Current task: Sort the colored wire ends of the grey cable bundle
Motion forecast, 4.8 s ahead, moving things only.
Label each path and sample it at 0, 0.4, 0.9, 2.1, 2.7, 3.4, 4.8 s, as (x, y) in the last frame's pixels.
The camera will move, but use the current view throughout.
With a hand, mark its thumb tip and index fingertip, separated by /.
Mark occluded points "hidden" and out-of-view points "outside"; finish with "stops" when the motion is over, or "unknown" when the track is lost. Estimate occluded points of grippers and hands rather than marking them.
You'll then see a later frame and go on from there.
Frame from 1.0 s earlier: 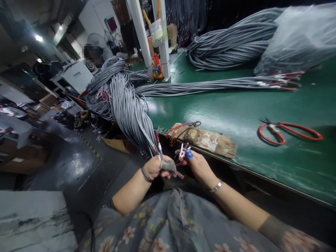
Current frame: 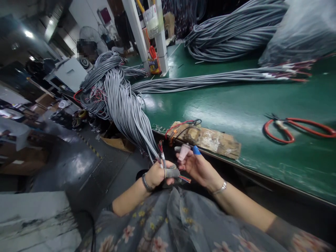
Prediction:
grey cables with colored wire ends: (163, 157) (163, 160) (166, 161) (163, 161) (164, 162) (161, 166) (168, 171)
left hand: (181, 171)/(175, 179) (183, 167)/(178, 181) (184, 167)/(178, 182) (182, 167)/(178, 179) (182, 164)/(179, 178) (181, 166)/(178, 182) (181, 174)/(178, 185)
right hand: (190, 146)/(180, 152) (187, 148)/(178, 153) (189, 146)/(179, 150) (191, 146)/(179, 151) (188, 147)/(180, 153) (188, 145)/(180, 149) (178, 168)/(180, 169)

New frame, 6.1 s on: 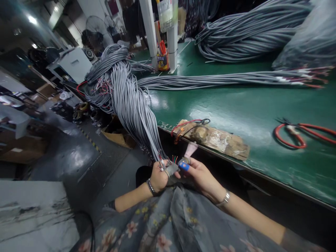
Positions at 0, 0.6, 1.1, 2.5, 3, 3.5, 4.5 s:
grey cables with colored wire ends: (162, 163) (162, 163) (162, 164) (169, 155) (169, 159) (171, 159) (166, 157)
left hand: (180, 163)/(179, 176) (181, 164)/(180, 176) (180, 163)/(179, 175) (189, 165)/(186, 173) (189, 163)/(185, 175) (189, 162)/(185, 174) (186, 161)/(186, 171)
right hand: (180, 163)/(182, 167) (181, 161)/(179, 165) (178, 160)/(178, 163) (196, 143)/(184, 148) (195, 144)/(186, 150) (195, 144)/(185, 147) (196, 144)/(181, 149)

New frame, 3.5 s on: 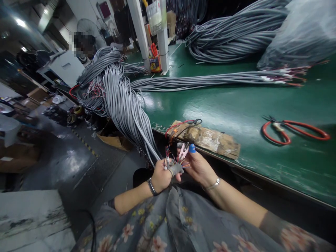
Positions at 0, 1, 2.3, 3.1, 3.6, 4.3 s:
grey cables with colored wire ends: (166, 161) (160, 159) (159, 162) (159, 167) (165, 166) (167, 167)
right hand: (188, 145)/(179, 148) (190, 145)/(175, 151) (192, 147)/(180, 152) (187, 147)/(180, 149) (190, 148)/(184, 156) (195, 147)/(179, 153)

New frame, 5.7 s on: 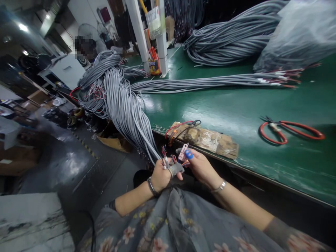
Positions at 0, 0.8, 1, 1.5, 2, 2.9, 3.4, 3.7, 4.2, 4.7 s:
grey cables with colored wire ends: (165, 160) (168, 161) (163, 164) (167, 168) (159, 166) (160, 164) (164, 163) (161, 168) (163, 164) (160, 168)
left hand: (183, 164)/(182, 173) (184, 165)/(181, 175) (183, 167)/(180, 176) (182, 171)/(177, 182) (177, 165)/(177, 176) (178, 164)/(180, 171) (181, 164)/(180, 175) (180, 166)/(179, 177) (179, 162)/(181, 171) (177, 164)/(178, 174)
right hand: (185, 151)/(181, 157) (191, 145)/(178, 152) (190, 162)/(180, 163) (177, 168)/(177, 170) (176, 165)/(175, 166) (189, 148)/(185, 158) (188, 146)/(178, 149) (191, 145)/(179, 151) (189, 148)/(181, 151) (192, 144)/(179, 151)

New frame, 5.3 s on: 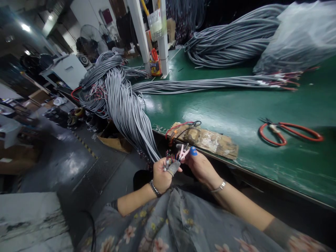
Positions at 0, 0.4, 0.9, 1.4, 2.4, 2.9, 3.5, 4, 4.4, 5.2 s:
grey cables with colored wire ends: (166, 164) (168, 164) (163, 168) (172, 182) (174, 190) (171, 180) (169, 178) (157, 172) (161, 171) (161, 169)
left hand: (179, 161)/(180, 168) (180, 163)/(180, 171) (176, 172)/(174, 166) (178, 182)/(181, 179) (187, 188)/(190, 175) (182, 180)/(179, 166) (181, 181)/(176, 187) (175, 168)/(174, 176) (182, 173)/(177, 182) (181, 170)/(177, 178)
right hand: (191, 148)/(180, 153) (189, 145)/(181, 147) (194, 153)/(189, 157) (185, 192)/(177, 174) (179, 192)/(176, 193) (184, 179)/(181, 174) (177, 177)/(180, 176) (178, 173)/(179, 175) (176, 169)/(176, 170) (176, 166)/(176, 166)

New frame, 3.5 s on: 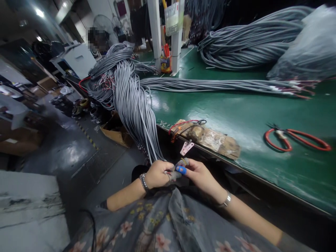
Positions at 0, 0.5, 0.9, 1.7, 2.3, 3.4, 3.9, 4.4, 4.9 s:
grey cables with colored wire ends: (168, 171) (157, 163) (161, 163) (161, 161) (160, 162) (156, 158) (165, 153) (163, 159) (164, 158)
left hand: (179, 175)/(173, 180) (176, 161)/(173, 169) (181, 166)/(176, 175) (181, 164)/(175, 171) (178, 160)/(174, 169) (174, 157)/(171, 165) (187, 159)/(180, 166) (186, 164)/(179, 172) (184, 157)/(182, 165)
right hand: (176, 169)/(179, 170) (178, 166)/(179, 169) (176, 162)/(175, 164) (177, 159)/(176, 160) (184, 159)/(180, 159) (193, 146)/(183, 153) (191, 141)/(182, 147) (192, 140)/(182, 146) (189, 141)/(183, 150)

